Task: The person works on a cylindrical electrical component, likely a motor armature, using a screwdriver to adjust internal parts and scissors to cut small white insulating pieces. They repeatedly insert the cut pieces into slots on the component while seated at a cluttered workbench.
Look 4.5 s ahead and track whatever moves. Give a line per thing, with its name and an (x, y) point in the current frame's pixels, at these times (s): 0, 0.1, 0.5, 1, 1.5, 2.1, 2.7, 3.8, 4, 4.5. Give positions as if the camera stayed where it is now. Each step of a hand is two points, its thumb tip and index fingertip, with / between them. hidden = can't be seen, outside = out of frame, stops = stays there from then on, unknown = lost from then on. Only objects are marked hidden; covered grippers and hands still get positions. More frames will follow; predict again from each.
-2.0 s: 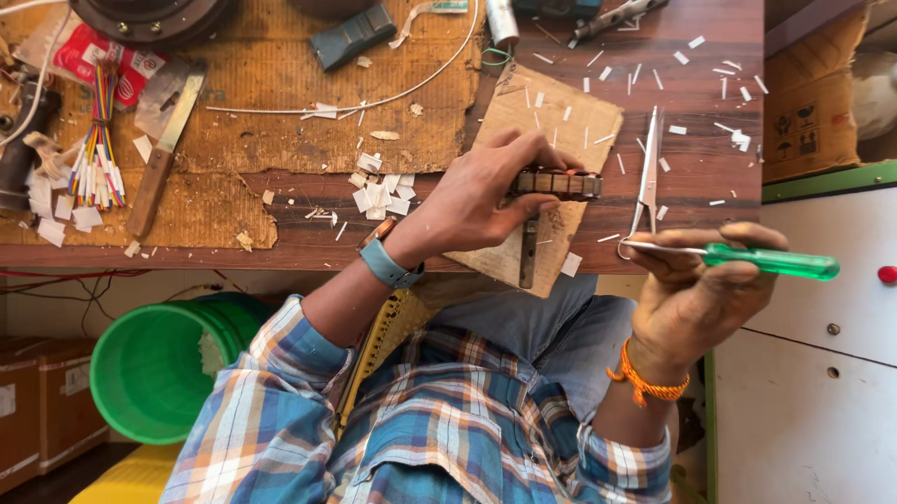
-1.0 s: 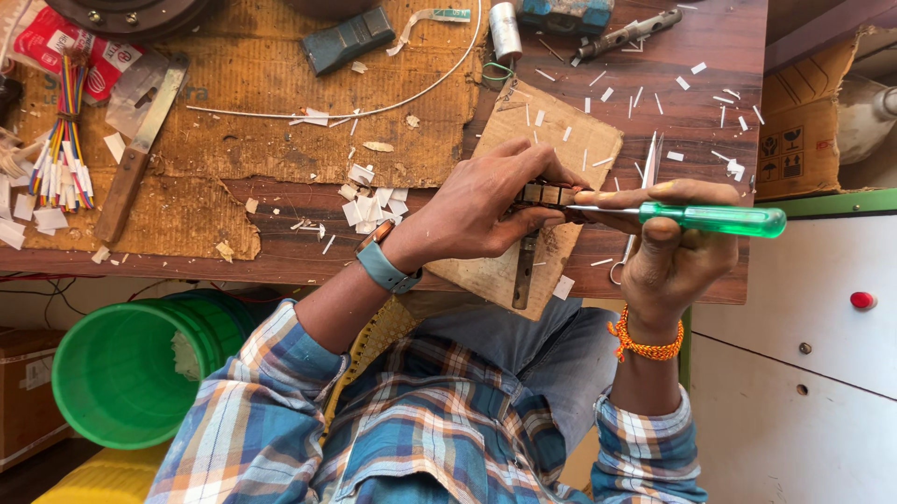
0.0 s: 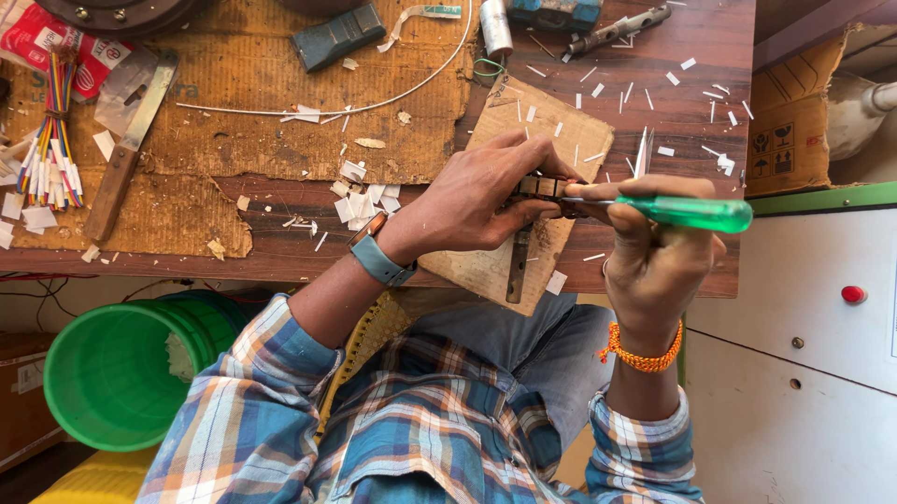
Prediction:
copper-wound motor armature with shaft: (535, 188) (536, 189) (530, 196) (534, 197) (538, 205) (531, 221) (520, 210) (531, 196) (534, 206) (514, 212)
green-handled screwdriver: (656, 209) (651, 206) (659, 210) (660, 248) (662, 217) (619, 177) (613, 184) stops
left hand: (551, 213)/(565, 173) (550, 214)/(564, 174) (544, 217)/(562, 179) (549, 220)/(568, 179) (551, 223)/(565, 186) (527, 228)/(541, 192) (509, 232)/(527, 190) (531, 219)/(559, 196) (540, 223)/(574, 192) (327, 221)/(322, 198)
right hand: (616, 207)/(631, 194) (609, 203)/(626, 188) (643, 217)/(635, 183) (633, 242)/(643, 213) (635, 206)/(634, 196) (617, 183)/(649, 175) (514, 257)/(525, 232) (559, 223)/(551, 231) (559, 233)/(559, 220) (647, 289)/(642, 257)

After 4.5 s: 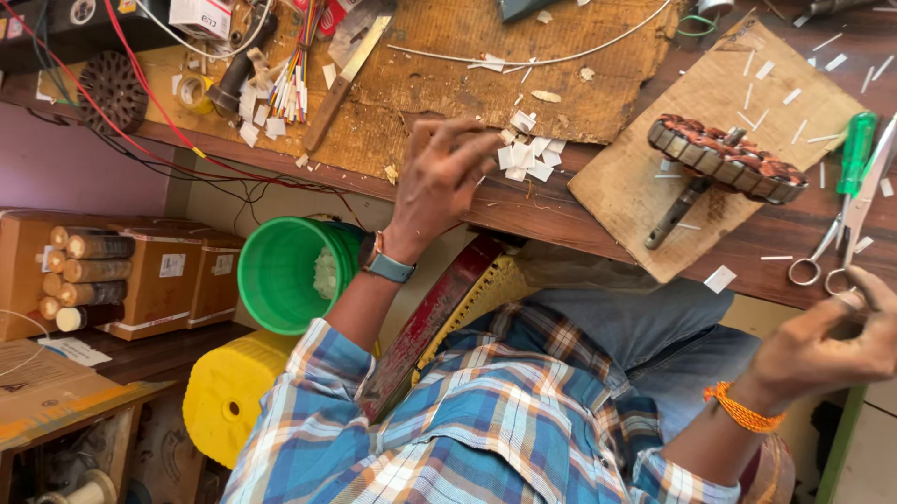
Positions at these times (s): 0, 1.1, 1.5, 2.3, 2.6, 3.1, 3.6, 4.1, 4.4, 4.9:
steel scissors: (858, 207) (822, 264) (742, 319) (595, 325) (595, 371) (626, 358) (624, 343) (616, 334) (622, 358) (801, 388)
small white insulating paper piece: hidden (595, 284) (693, 306) (639, 269) (632, 313) (652, 294) (641, 281) (631, 283) (636, 294) (656, 340)
left hand: (490, 164)/(492, 141) (583, 286)/(600, 280) (686, 294)/(702, 291) (637, 260)/(638, 254) (631, 303)/(624, 305) (655, 291)/(639, 291) (641, 277)/(624, 278) (635, 277)/(614, 277) (635, 282)/(619, 284) (646, 344)/(648, 330)
right hand: (851, 311)/(854, 272) (786, 317)/(871, 286) (673, 351)/(681, 320) (554, 382)/(561, 328) (551, 441)/(554, 371) (590, 452)/(568, 368) (594, 439)/(571, 367) (582, 423)/(565, 378) (588, 417)/(580, 387) (682, 338)/(713, 317)

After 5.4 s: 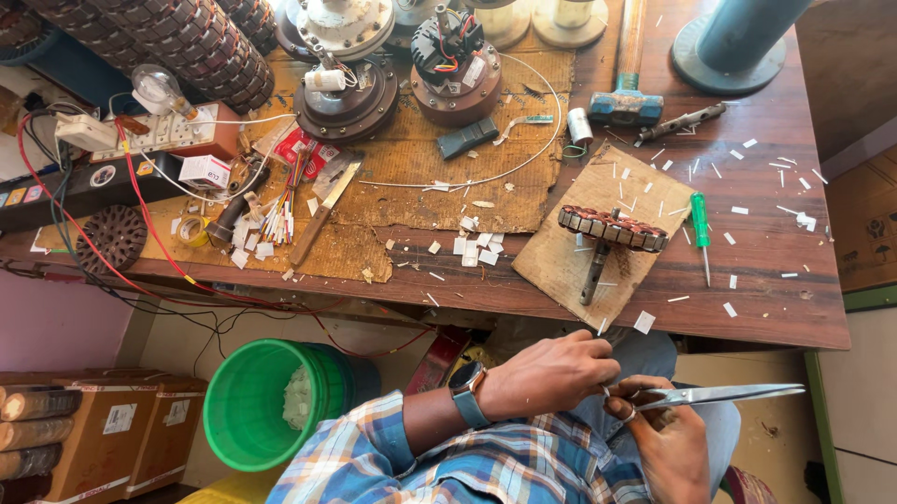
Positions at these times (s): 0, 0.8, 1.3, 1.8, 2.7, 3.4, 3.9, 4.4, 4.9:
steel scissors: (697, 396) (720, 399) (632, 380) (586, 382) (600, 383) (598, 392) (593, 401) (597, 406) (597, 409)
small white insulating paper piece: hidden hidden (600, 332) (583, 320) (587, 293) (602, 315) (596, 329) (602, 335) (600, 337)
left hand: (599, 396)/(598, 381) (609, 385)/(627, 381) (594, 324)/(600, 317) (580, 312)/(580, 306) (574, 283)/(578, 279) (593, 313)/(598, 307) (587, 323)/(590, 320) (593, 331)/(596, 326) (592, 331)/(594, 330)
right hand: (613, 401)/(621, 385) (622, 380)/(642, 370) (590, 438)/(583, 385) (563, 461)/(550, 402) (569, 453)/(567, 402) (570, 472)/(565, 404) (571, 473)/(562, 424) (572, 484)/(566, 442) (571, 484)/(572, 464)

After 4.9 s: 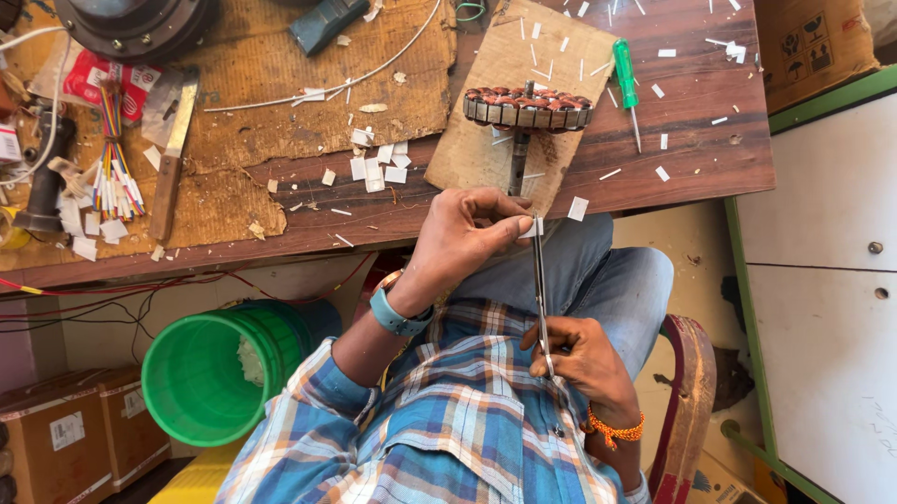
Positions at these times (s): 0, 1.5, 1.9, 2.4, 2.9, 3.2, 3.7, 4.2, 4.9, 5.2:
steel scissors: (541, 297) (665, 127) stops
small white insulating paper piece: (533, 227) (562, 237) hidden hidden hidden hidden hidden hidden (559, 249) (561, 284)
left hand: (523, 223)/(525, 220) (552, 240)/(550, 236) (556, 249)/(557, 236) (562, 237)/(563, 237) (552, 227)/(557, 214) (577, 246)/(582, 225) (553, 235)/(559, 223) (557, 245)/(557, 241) (555, 265)/(563, 243) (557, 304)/(559, 285)
right hand: (528, 370)/(527, 350) (582, 241)/(579, 216) (565, 249)/(572, 238) (572, 244)/(581, 230) (566, 215)/(564, 208) (586, 230)/(590, 221) (567, 225)/(580, 217) (573, 251)/(584, 236) (566, 249)/(571, 241) (572, 278)/(570, 275)

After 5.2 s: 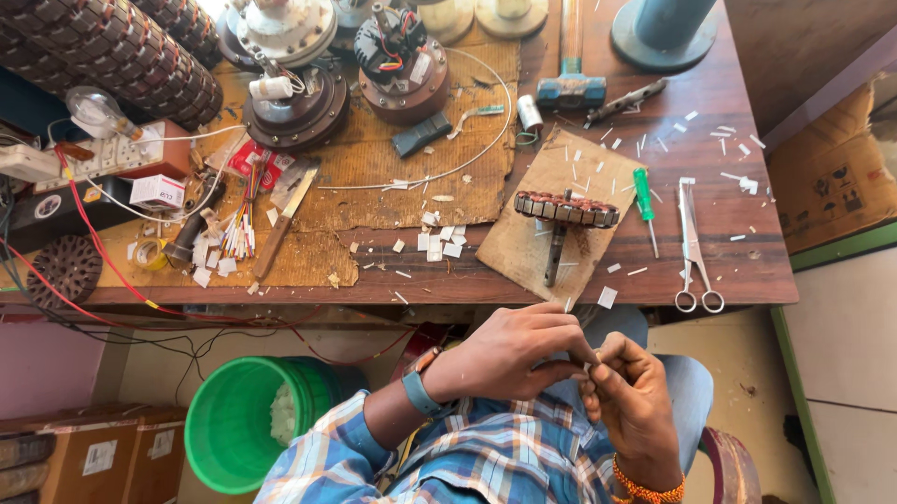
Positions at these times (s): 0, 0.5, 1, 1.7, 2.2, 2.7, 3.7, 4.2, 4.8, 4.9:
copper-wound motor armature with shaft: (566, 211) (566, 211) (572, 217) (574, 228) (566, 221) (569, 221) (576, 230) stops
small white insulating paper piece: (587, 368) (613, 348) (664, 374) (605, 228) (583, 234) (594, 225) (595, 234) (598, 237) (585, 254) (583, 257)
left hand: (580, 381)/(583, 362) (587, 346)/(603, 301) (567, 236)/(586, 171) (583, 240)/(601, 153) (577, 235)/(596, 200) (580, 234)/(592, 202) (587, 239)/(596, 210) (591, 245)/(593, 216) (587, 249)/(592, 219) (585, 255)/(588, 222)
right hand: (600, 368)/(599, 366) (618, 353)/(613, 350) (670, 383)/(671, 373) (615, 227)/(620, 225) (597, 231)/(602, 222) (603, 227)/(606, 219) (605, 236)/(611, 229) (612, 240)/(612, 233) (616, 251)/(601, 232) (610, 247)/(595, 229)

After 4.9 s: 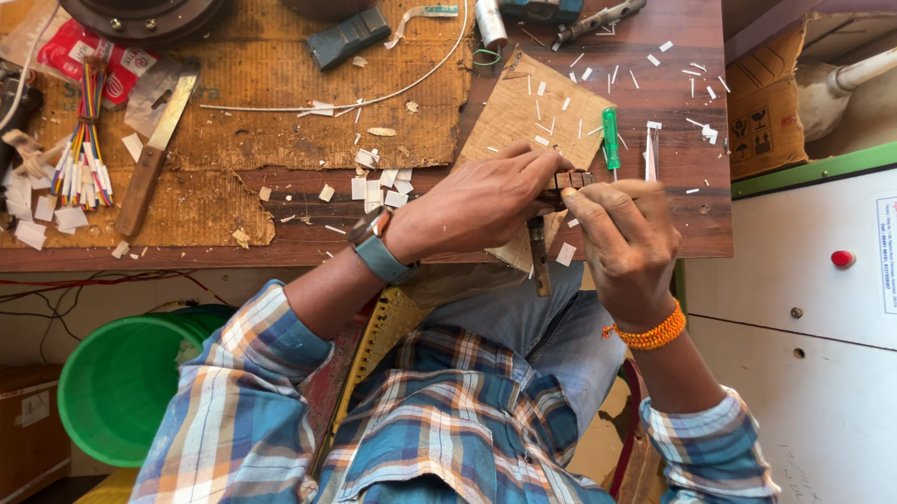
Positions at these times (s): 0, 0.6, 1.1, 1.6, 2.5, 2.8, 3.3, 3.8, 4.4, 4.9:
copper-wound motor armature with shaft: (552, 186) (533, 222) (527, 224) (527, 222) (528, 238) (529, 224) (523, 228) (519, 240) (523, 239) (545, 148)
steel scissors: (652, 165) (652, 165) (652, 165) (652, 165) (652, 165) (652, 165) (652, 165) (652, 165) (652, 165) (657, 194)
small white insulating paper piece: (553, 217) (537, 236) (535, 237) (538, 231) (544, 235) hidden hidden hidden hidden hidden
left hand: (551, 212)/(557, 174) (534, 257)/(552, 194) (531, 245)/(524, 195) (542, 232)/(528, 191) (549, 247)/(525, 211) (539, 231)/(528, 195) (533, 247)/(530, 206) (527, 279)/(544, 255) (507, 266)/(536, 221) (551, 163)/(574, 122)
right hand: (581, 206)/(570, 187) (537, 241)/(564, 187) (538, 237)/(547, 189) (542, 228)/(550, 190) (544, 241)/(549, 207) (556, 235)/(567, 183) (549, 239)/(562, 190) (544, 259)/(563, 220) (547, 250)/(564, 216) (675, 220)/(671, 204)

